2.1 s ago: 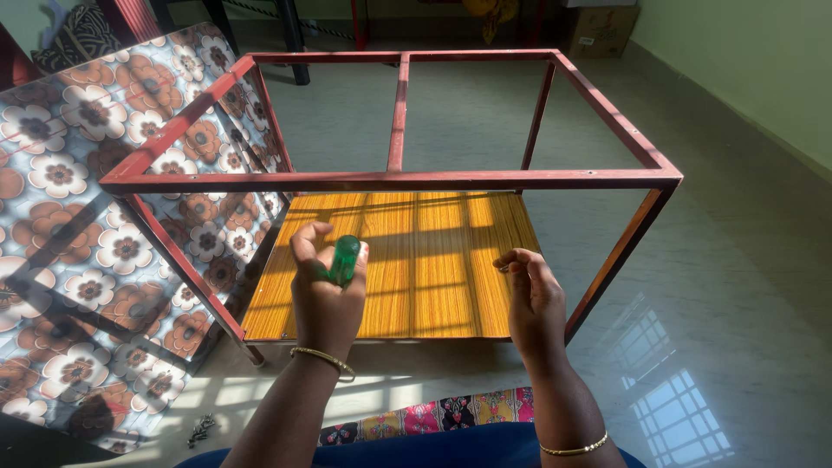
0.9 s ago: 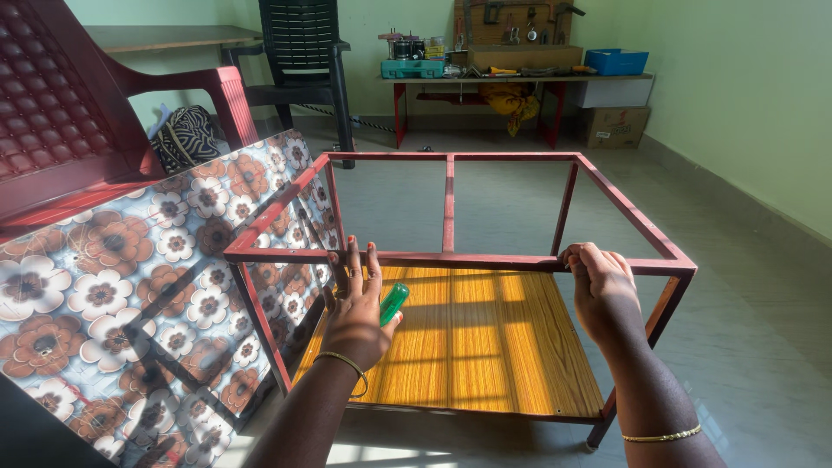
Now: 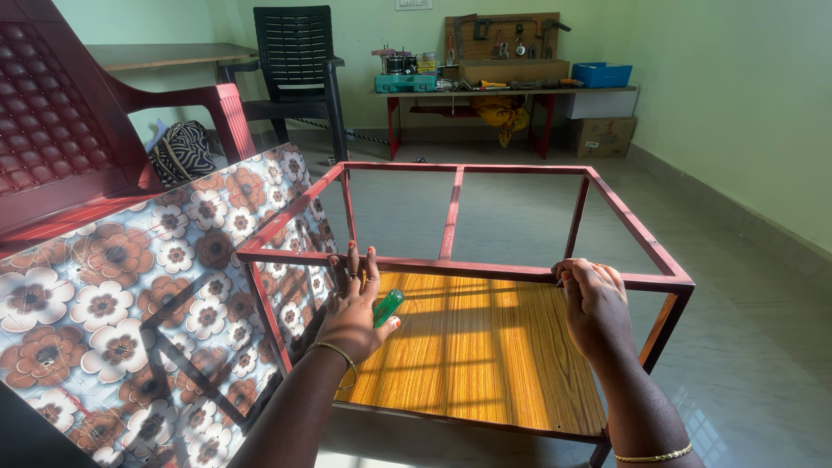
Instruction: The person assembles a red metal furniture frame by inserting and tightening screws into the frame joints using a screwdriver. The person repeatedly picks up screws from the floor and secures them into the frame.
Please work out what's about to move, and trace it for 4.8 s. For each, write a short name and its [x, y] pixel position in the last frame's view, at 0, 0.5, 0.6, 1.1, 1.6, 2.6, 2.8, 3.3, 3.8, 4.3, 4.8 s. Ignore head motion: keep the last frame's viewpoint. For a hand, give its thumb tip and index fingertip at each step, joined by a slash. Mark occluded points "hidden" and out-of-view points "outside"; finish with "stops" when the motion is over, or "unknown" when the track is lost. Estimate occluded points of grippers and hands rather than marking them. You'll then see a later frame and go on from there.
red metal table frame with wooden shelf: [452, 289] [462, 280] [463, 281] [460, 280] [462, 279] [464, 269] [462, 269] [459, 266] [460, 267] [455, 263] [454, 264]
green-handled screwdriver: [382, 313] [387, 297] [388, 295] [441, 305] [440, 297] [400, 266] [391, 264] [388, 260] [391, 257] [398, 316] [404, 346]
left hand: [395, 320]/[368, 246] [403, 307]/[378, 233] [399, 307]/[379, 237] [435, 312]/[418, 246] [437, 309]/[412, 242] [394, 282]/[393, 218] [384, 279]/[389, 222] [380, 275]/[387, 214] [377, 272]/[378, 217] [397, 324]/[395, 301] [409, 345]/[407, 339]
right hand: [567, 271]/[560, 274] [565, 267]/[556, 269] [564, 269]/[555, 270] [679, 290]/[665, 296] [661, 293]/[647, 294] [619, 286]/[606, 286] [604, 289]/[591, 290] [589, 295]/[580, 306] [574, 302]/[567, 310] [543, 332]/[533, 330] [481, 376]/[479, 369]

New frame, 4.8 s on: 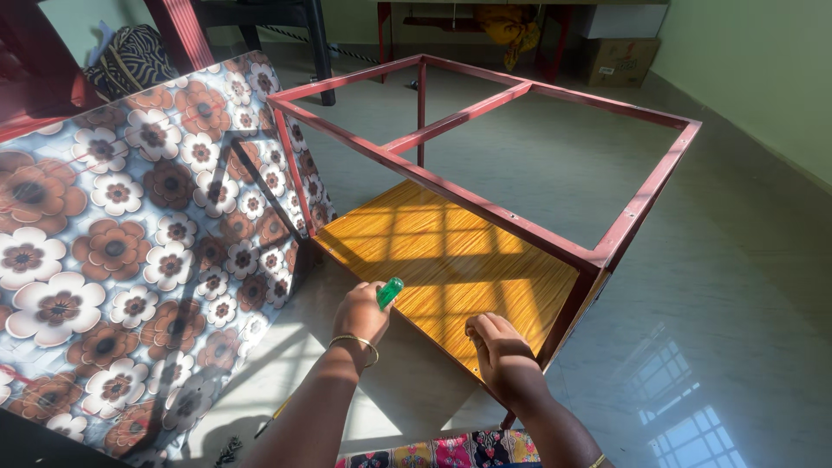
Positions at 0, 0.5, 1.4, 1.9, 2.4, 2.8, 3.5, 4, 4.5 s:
red metal table frame with wooden shelf: [449, 208] [454, 208] [453, 227] [458, 225] [463, 227] [463, 234] [449, 218] stops
green-handled screwdriver: [385, 296] [409, 249] [415, 217] [425, 216] [445, 220] [445, 233] [430, 349] [440, 366] [431, 360]
left hand: [391, 296]/[389, 288] [410, 227]/[410, 188] [404, 201]/[428, 180] [408, 204]/[436, 179] [430, 214]/[456, 182] [439, 238]/[457, 181] [434, 346]/[432, 347] [457, 370]/[446, 358] [445, 362]/[435, 352]
right hand: [472, 336]/[470, 328] [461, 352]/[460, 343] [560, 247]/[556, 241] [570, 248]/[566, 242] [601, 242]/[598, 238] [605, 242]/[601, 244] [479, 356]/[478, 352] [491, 371]/[486, 365] [506, 371]/[498, 364]

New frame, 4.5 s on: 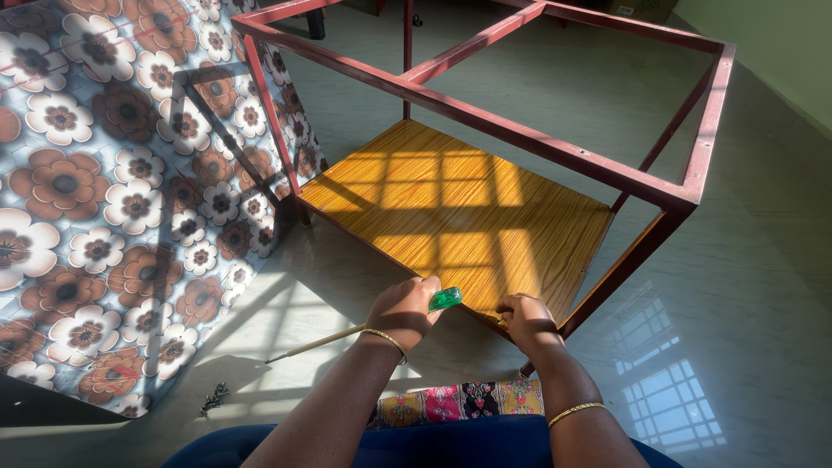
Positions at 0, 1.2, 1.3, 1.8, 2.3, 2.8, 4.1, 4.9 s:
green-handled screwdriver: [430, 303] [438, 290] [438, 288] [432, 281] [510, 280] [556, 289] [625, 166] [653, 167]
left hand: [445, 305]/[435, 295] [460, 288]/[449, 273] [458, 286]/[447, 268] [457, 277]/[443, 269] [557, 292]/[532, 241] [443, 141]/[441, 77] [416, 142]/[452, 106] [413, 154]/[462, 105]
right hand: [505, 314]/[498, 307] [503, 314]/[497, 304] [500, 316]/[496, 307] [500, 296]/[498, 292] [458, 319]/[461, 303] [508, 295]/[501, 276] [581, 186]/[578, 186] [610, 182]/[604, 186]

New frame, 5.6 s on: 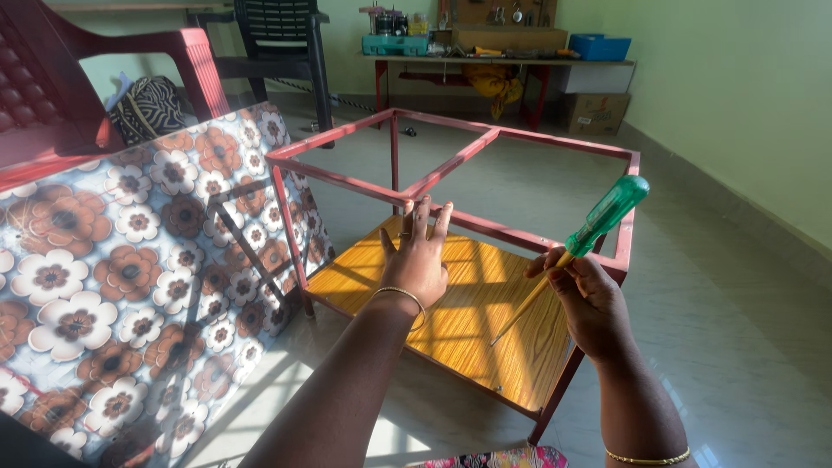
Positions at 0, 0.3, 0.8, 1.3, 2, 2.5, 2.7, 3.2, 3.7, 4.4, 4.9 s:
green-handled screwdriver: [577, 247] [528, 306] [490, 330] [480, 327] [500, 319] stops
left hand: [433, 267]/[447, 205] [474, 321]/[463, 281] [507, 347]/[499, 322] [491, 333]/[494, 327] [502, 341]/[497, 324] [504, 330]/[504, 315] [505, 331]/[505, 316] [505, 330]/[507, 315] [505, 332]/[511, 321] stops
right hand: [550, 273]/[542, 266] [512, 331]/[507, 327] [491, 355]/[490, 347] [489, 377]/[482, 359] [500, 367]/[499, 355] stops

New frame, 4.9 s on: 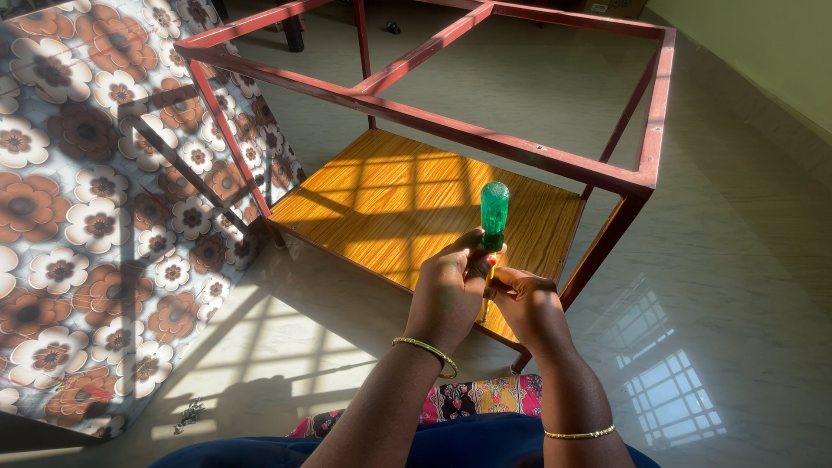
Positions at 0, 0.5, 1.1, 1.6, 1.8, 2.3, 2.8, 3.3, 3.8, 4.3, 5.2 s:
left hand: [491, 256]/[500, 246] [495, 263]/[492, 228] [498, 254]/[499, 228] [495, 257]/[500, 228] [494, 261]/[499, 228] [500, 255]/[506, 226] [498, 250]/[511, 222] [501, 254]/[494, 232] [504, 259]/[487, 222] [479, 257]/[480, 245] [498, 260]/[480, 242]
right hand: [485, 290]/[488, 276] [489, 287]/[495, 274] [482, 285]/[496, 283] [486, 286]/[492, 276] [486, 286]/[493, 278] [494, 287]/[501, 280] [494, 290]/[496, 276] [488, 294]/[497, 276] [493, 286]/[492, 265] [481, 280]/[491, 259] [481, 282]/[490, 252]

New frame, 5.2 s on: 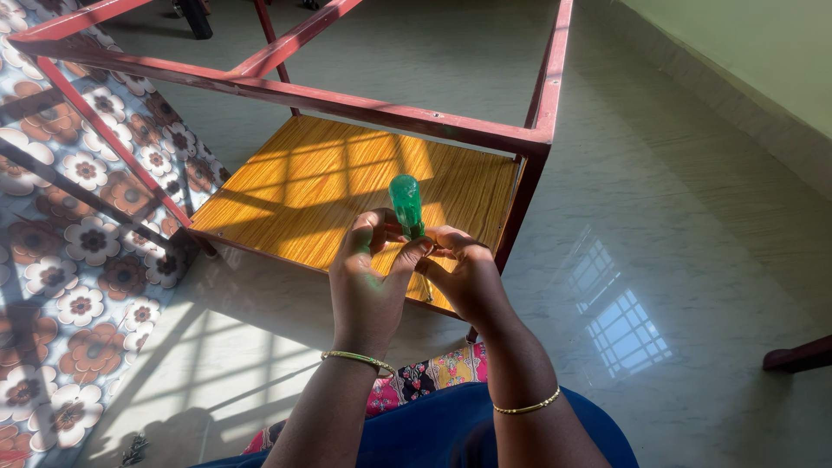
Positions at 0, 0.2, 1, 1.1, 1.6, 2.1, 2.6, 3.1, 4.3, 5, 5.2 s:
left hand: [421, 240]/[401, 224] [403, 238]/[401, 222] [408, 244]/[401, 225] [401, 244]/[399, 219] [423, 244]/[396, 224] [413, 246]/[402, 218] [422, 250]/[401, 235] [429, 248]/[404, 232] [416, 240]/[429, 221] [433, 238]/[424, 225] [432, 232]/[432, 221]
right hand: [415, 264]/[422, 231] [416, 265]/[418, 237] [421, 266]/[423, 232] [424, 264]/[422, 237] [421, 263]/[427, 235] [426, 260]/[426, 239] [422, 263]/[428, 243] [427, 266]/[424, 253] [418, 260]/[421, 248] [429, 261]/[432, 254] [430, 258]/[432, 252]

